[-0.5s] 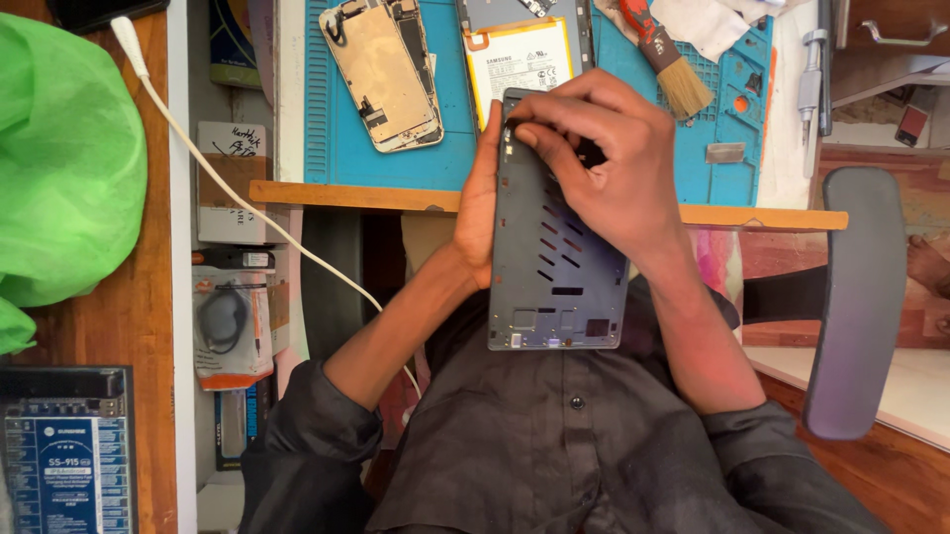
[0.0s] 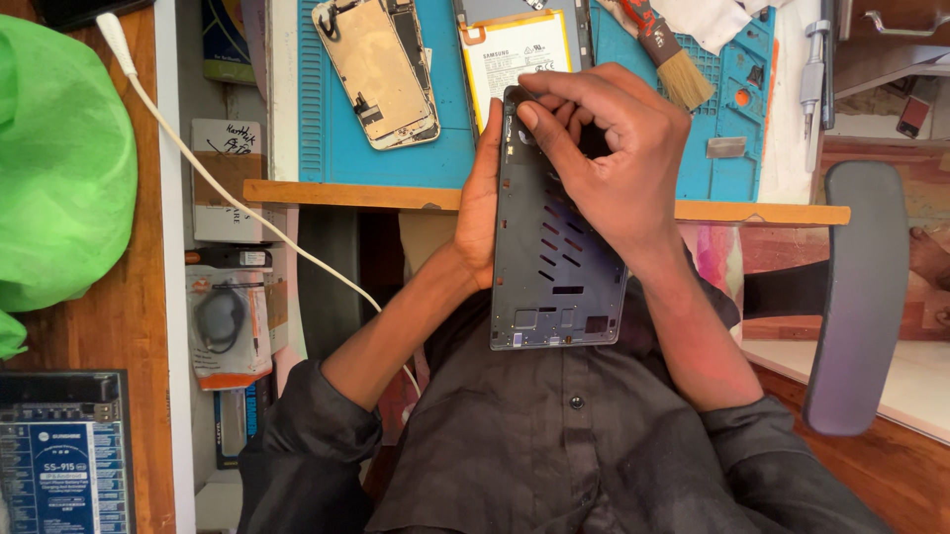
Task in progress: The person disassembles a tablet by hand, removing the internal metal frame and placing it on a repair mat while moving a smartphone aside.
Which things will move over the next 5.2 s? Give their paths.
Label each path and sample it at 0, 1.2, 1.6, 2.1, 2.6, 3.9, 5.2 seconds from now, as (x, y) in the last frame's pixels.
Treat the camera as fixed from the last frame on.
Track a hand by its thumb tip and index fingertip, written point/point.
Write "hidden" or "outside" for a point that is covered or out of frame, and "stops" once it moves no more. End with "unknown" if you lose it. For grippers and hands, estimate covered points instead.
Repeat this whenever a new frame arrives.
left hand: (491, 102)/(588, 99) (495, 101)/(574, 115) (486, 104)/(562, 130) (486, 94)/(565, 129) (480, 101)/(541, 149) (449, 99)/(555, 73) (461, 95)/(566, 89)
right hand: (530, 104)/(533, 74) (531, 98)/(538, 71) (518, 121)/(518, 93) (517, 144)/(516, 113) (514, 157)/(513, 130) (512, 219)/(504, 196) (504, 100)/(503, 72)

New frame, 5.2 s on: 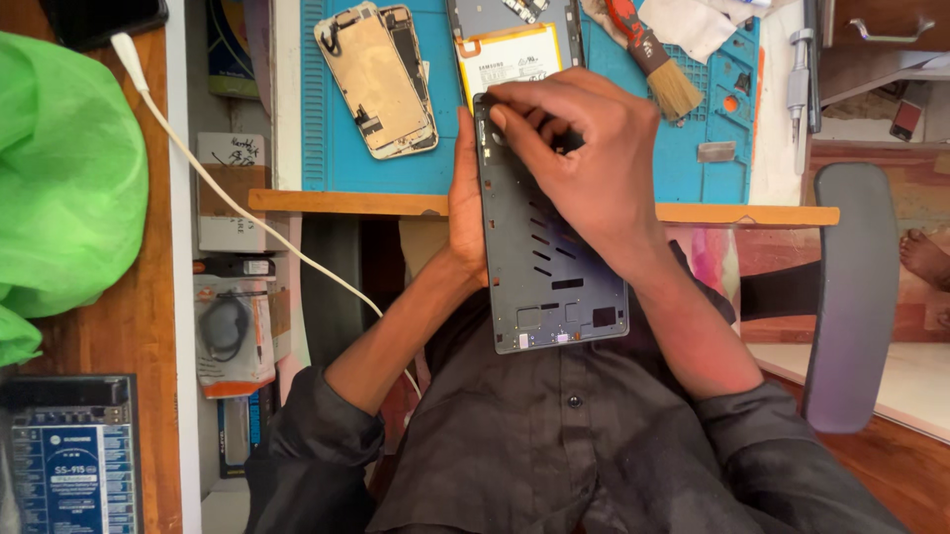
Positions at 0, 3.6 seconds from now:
dark gray tablet metal frame: (552, 221) (539, 159)
left hand: (462, 109)/(562, 102) (525, 104)/(507, 34)

